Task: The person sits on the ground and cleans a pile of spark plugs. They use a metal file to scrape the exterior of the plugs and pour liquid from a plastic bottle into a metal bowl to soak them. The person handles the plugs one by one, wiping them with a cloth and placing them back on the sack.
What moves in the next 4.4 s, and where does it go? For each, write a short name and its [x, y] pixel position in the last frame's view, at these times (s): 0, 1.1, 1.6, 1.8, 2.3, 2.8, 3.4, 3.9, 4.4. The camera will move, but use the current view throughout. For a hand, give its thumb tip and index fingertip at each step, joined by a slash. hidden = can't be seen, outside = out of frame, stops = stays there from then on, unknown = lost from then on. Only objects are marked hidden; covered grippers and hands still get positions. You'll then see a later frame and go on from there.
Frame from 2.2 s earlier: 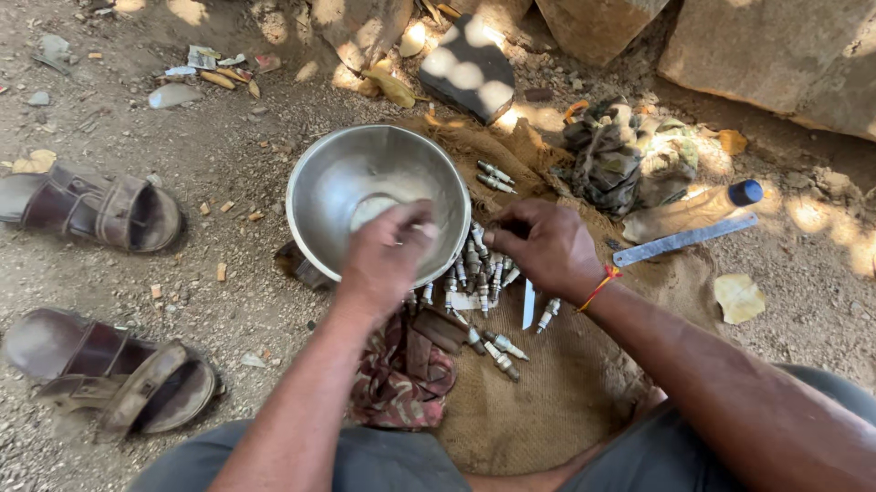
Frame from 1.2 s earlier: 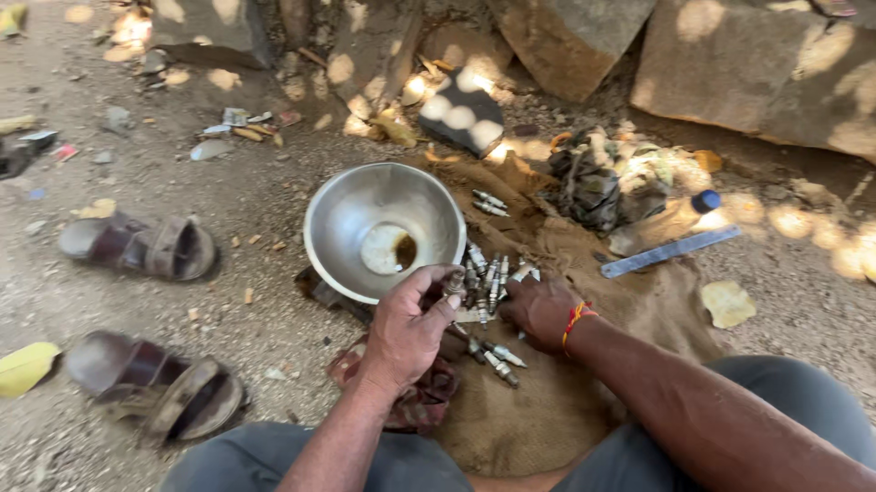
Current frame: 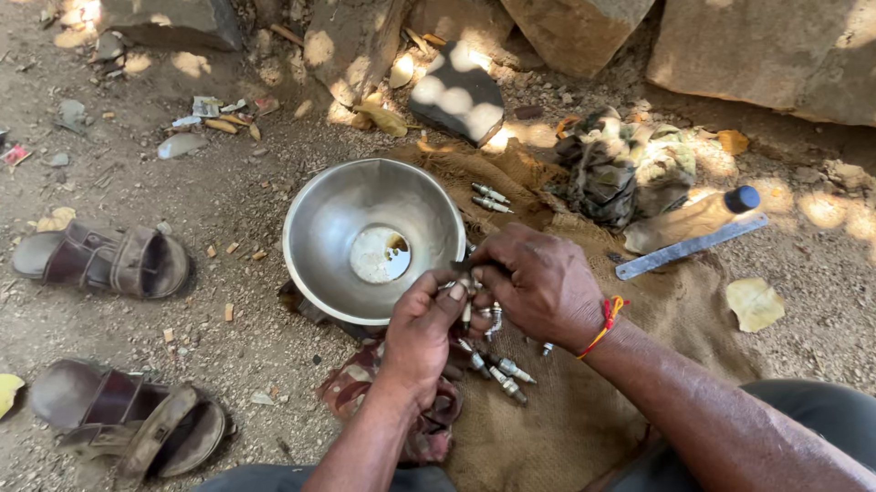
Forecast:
spark plug: [465, 288] [467, 282] [463, 287] [457, 285] [456, 283] [465, 292] [463, 292] [453, 289] [440, 286]
small flat metal file: [463, 267] [468, 260] [466, 266] [465, 266] [467, 261] [469, 268] [469, 270] [472, 251] [459, 262]
left hand: [462, 287]/[472, 279] [458, 285]/[477, 273] [447, 292]/[473, 270] [442, 290]/[468, 268] [437, 288]/[464, 271] [450, 290]/[476, 284] [446, 293]/[474, 278] [442, 280]/[462, 276] [426, 270]/[448, 262]

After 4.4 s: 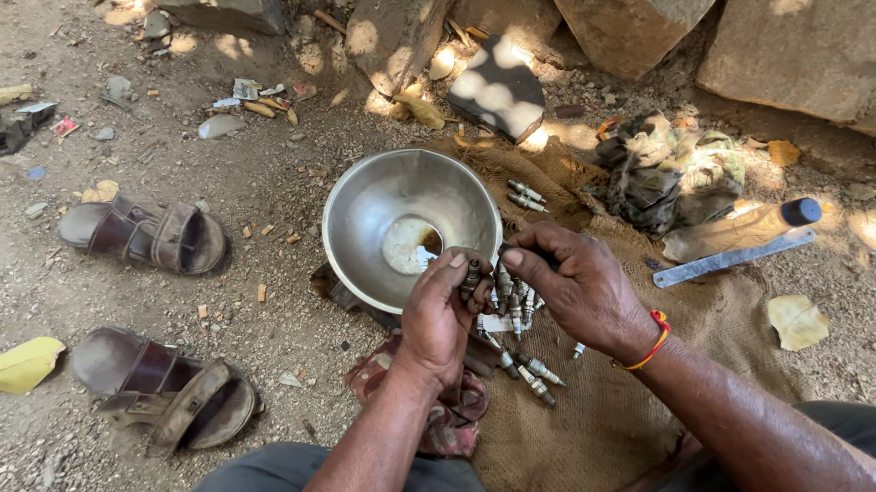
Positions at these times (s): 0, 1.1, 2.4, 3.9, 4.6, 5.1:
spark plug: [471, 279] [477, 280] [484, 282] [484, 283] [490, 274] [493, 272]
left hand: [458, 261]/[479, 255] [473, 258]/[495, 259] [475, 263]/[496, 263] [474, 265]/[492, 267] [485, 261]/[499, 272] [484, 266]/[498, 258]

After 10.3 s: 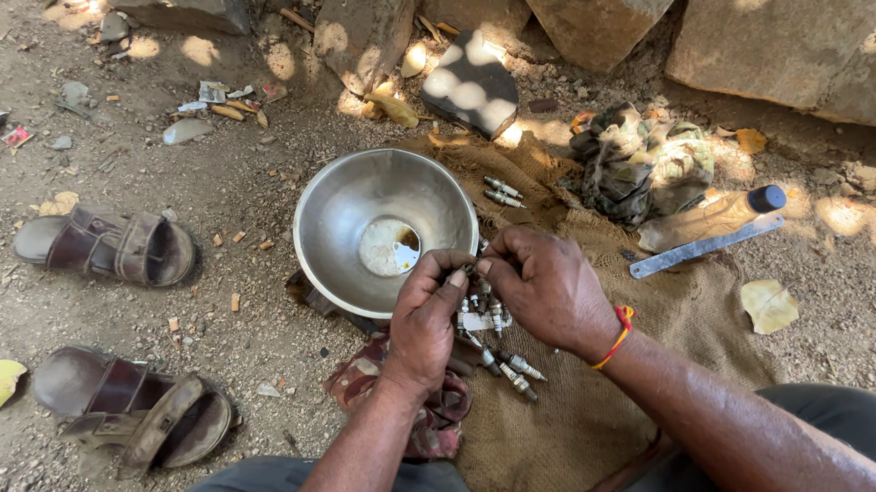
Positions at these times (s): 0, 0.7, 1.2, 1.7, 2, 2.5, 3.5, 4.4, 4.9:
spark plug: [471, 272] [470, 271] [470, 274] [462, 276] [461, 283] [459, 282] [467, 283] [460, 294] [452, 328]
small flat metal file: [479, 257] [478, 257] [481, 257] [476, 264] [477, 264] [482, 256] [486, 253] [486, 255] [497, 262]
left hand: [462, 276]/[473, 259] [460, 276]/[472, 261] [459, 274]/[475, 263] [447, 274]/[461, 262] [451, 273]/[465, 264] [457, 279]/[464, 262] [459, 269]/[467, 261] [455, 279]/[468, 267] [448, 315]/[462, 296]
right hand: [486, 267]/[497, 263] [484, 266]/[497, 265] [489, 263]/[497, 263] [488, 271]/[492, 263] [489, 272]/[493, 267] [493, 261]/[495, 254] [497, 258]/[501, 251] [498, 263]/[488, 248] [514, 280]/[498, 259]

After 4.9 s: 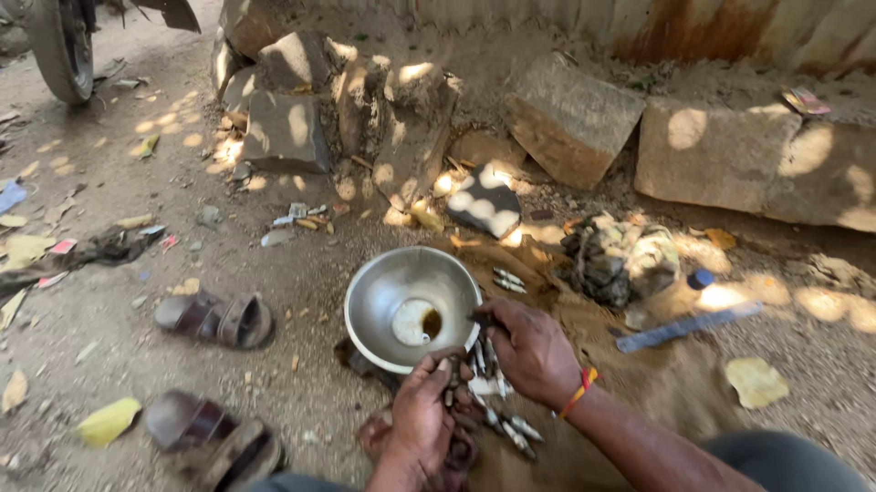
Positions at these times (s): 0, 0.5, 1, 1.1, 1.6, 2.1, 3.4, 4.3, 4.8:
spark plug: [450, 374] [454, 387] [469, 374] [469, 372] [460, 376] [459, 372] [456, 369] [457, 369] [449, 350]
small flat metal file: [480, 317] [482, 336] [472, 350] [470, 347] [469, 345] [468, 344] [470, 331] [484, 331] [481, 322]
red patterned cloth: [416, 448] [416, 448] [416, 448] [416, 448] [416, 448] [416, 448] [416, 448] [416, 448] [402, 415]
left hand: [447, 363]/[459, 348] [449, 372]/[464, 349] [466, 364]/[476, 355] [462, 364]/[473, 354] [457, 368]/[471, 354] [454, 365]/[468, 350] [451, 363]/[467, 350] [451, 358]/[465, 348] [474, 386]/[451, 369]
right hand: [493, 331]/[481, 315] [505, 355]/[488, 340] [493, 366]/[483, 352] [493, 361]/[484, 347] [496, 357]/[492, 347] [488, 354]/[488, 342] [487, 342]/[487, 332] [491, 339]/[486, 330] [497, 332]/[498, 320]

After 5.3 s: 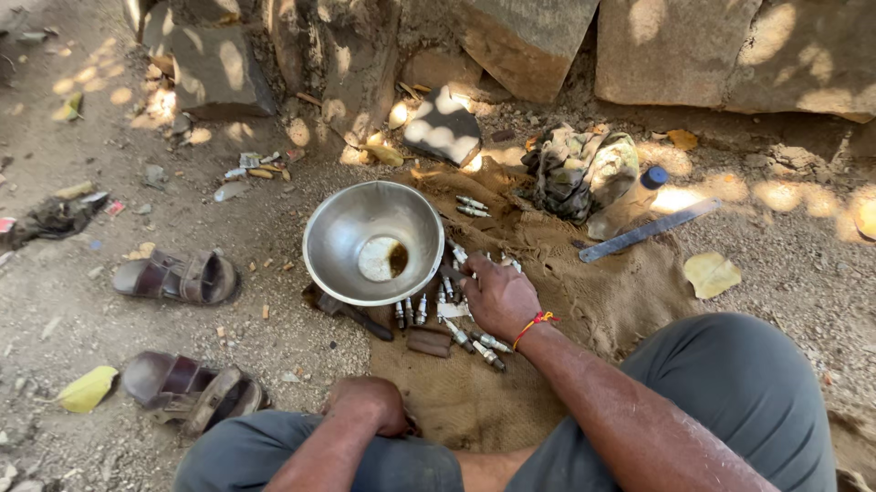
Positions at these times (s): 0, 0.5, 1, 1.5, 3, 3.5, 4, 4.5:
small flat metal file: [453, 273] [447, 291] [427, 301] [438, 297] [431, 294] [429, 291] [429, 290] [436, 290]
red patterned cloth: [400, 422] [382, 412] stops
left hand: [391, 424]/[376, 416] [425, 321]/[429, 312] [427, 312]/[442, 313] [428, 309]/[445, 307] [427, 310]/[442, 306] [424, 306]/[437, 302] [424, 306]/[438, 298] [427, 303]/[442, 295]
right hand: [464, 279]/[468, 270] [460, 295]/[463, 288] [442, 305]/[447, 297] [451, 298]/[455, 292] [446, 298]/[452, 292] stops

